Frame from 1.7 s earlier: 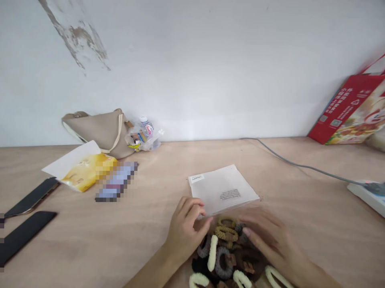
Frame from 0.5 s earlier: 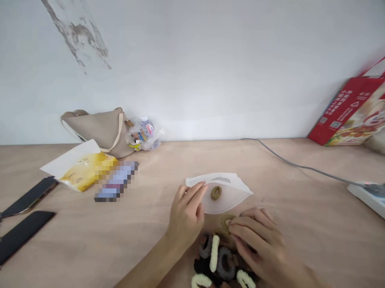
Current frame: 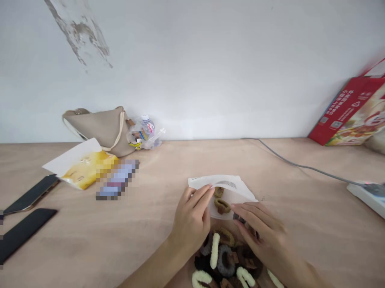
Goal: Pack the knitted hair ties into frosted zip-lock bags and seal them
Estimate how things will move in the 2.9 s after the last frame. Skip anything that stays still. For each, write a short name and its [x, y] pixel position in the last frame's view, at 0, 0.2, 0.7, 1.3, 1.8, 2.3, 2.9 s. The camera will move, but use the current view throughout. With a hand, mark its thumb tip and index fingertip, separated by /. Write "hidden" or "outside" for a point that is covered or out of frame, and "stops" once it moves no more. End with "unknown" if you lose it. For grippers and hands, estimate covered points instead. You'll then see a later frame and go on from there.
olive knitted hair tie: [226, 236] [226, 236] [224, 235] hidden hidden [242, 225] hidden
gray knitted hair tie: [239, 218] [247, 227] hidden hidden hidden hidden [258, 229]
gray knitted hair tie: [226, 261] [226, 261] [226, 261] [226, 261] [232, 248] [249, 245] [273, 240]
right hand: [240, 221]/[230, 211] [245, 224]/[237, 219] [238, 247]/[224, 245] [241, 245]/[231, 249] [259, 242]/[246, 251] [253, 234]/[239, 232] [242, 262]/[221, 270]

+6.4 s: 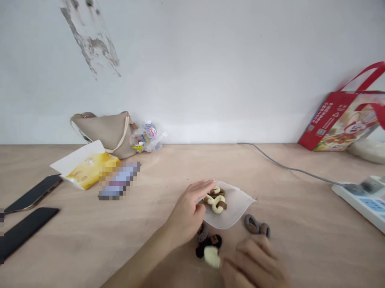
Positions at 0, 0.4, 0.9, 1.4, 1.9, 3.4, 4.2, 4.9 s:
gray knitted hair tie: [251, 224] [251, 224] [251, 224] [250, 221] [261, 225] hidden hidden hidden
gray knitted hair tie: [202, 232] [202, 232] [201, 243] [221, 204] [221, 204] [221, 204] hidden hidden
brown knitted hair tie: hidden hidden hidden [227, 276] [227, 276] [221, 278] [220, 205] hidden
brown knitted hair tie: hidden hidden [258, 251] [258, 251] [258, 251] [258, 251] [245, 228] [234, 208]
brown knitted hair tie: hidden hidden [269, 276] [269, 276] [269, 276] hidden hidden [265, 235]
right hand: [232, 254]/[225, 268] [221, 252]/[212, 261] [210, 265]/[200, 256] [257, 234]/[247, 231] [262, 223]/[254, 219] outside/[229, 282] [258, 238]/[238, 224] [263, 233]/[265, 236]

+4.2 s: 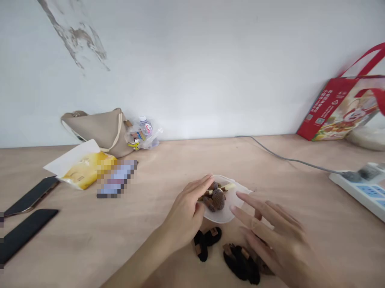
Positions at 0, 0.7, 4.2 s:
brown knitted hair tie: [243, 219] [232, 201] hidden
right hand: [256, 229]/[236, 216] [261, 224]/[263, 227] unknown

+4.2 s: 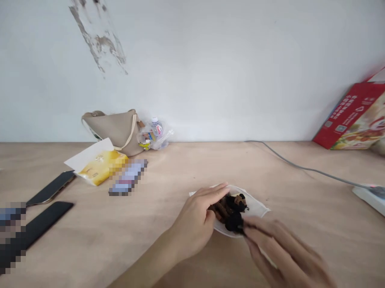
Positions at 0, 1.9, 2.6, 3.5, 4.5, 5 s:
frosted zip-lock bag: [232, 210] [268, 217] [247, 211] [234, 254] [236, 262] [246, 261]
left hand: [203, 217]/[232, 189] [210, 213]/[212, 213] [179, 203]/[181, 206] [234, 269]/[224, 218] unknown

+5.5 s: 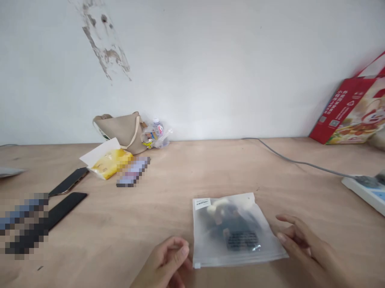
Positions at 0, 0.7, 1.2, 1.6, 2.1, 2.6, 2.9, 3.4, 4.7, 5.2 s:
frosted zip-lock bag: [232, 231] [228, 216] [220, 178] [200, 169] [213, 177] [220, 179] stops
cream knitted hair tie: hidden hidden hidden [249, 214] [249, 214] [249, 214] [249, 214] [249, 214] [227, 188] [209, 177]
cream knitted hair tie: hidden hidden hidden hidden [183, 243] [183, 243] [183, 243] [201, 234] [198, 238] [198, 238]
right hand: [279, 230]/[276, 222] [268, 216]/[261, 215] [259, 179]/[253, 182] [244, 173]/[236, 175] [235, 183]/[228, 190] [237, 203]/[229, 198] [251, 201]/[245, 198] [246, 200]/[238, 188] [250, 209]/[237, 200] [255, 222]/[249, 214]

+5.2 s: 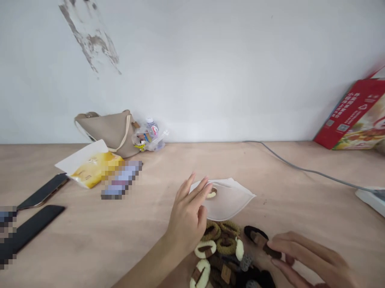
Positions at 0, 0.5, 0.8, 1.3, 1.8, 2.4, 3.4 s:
frosted zip-lock bag: [224, 198] [223, 200] [223, 201] [223, 201] [216, 205] [218, 212] [226, 213]
black knitted hair tie: [256, 236] [253, 237] [247, 224] [213, 201] [213, 201] [213, 201] hidden
cream knitted hair tie: [239, 249] [239, 249] [239, 249] [235, 252] [236, 226] [214, 221] [214, 221]
left hand: [196, 205]/[214, 184] [197, 208]/[217, 186] [198, 212]/[218, 189] [195, 207]/[216, 183] [206, 217]/[209, 210] [205, 198]/[205, 204] [212, 209]/[213, 216]
right hand: [268, 254]/[261, 245] [267, 247]/[253, 240] [267, 243]/[256, 245] [249, 252]/[227, 255] [246, 232]/[237, 229] [240, 257]/[232, 256] [198, 260]/[200, 268]

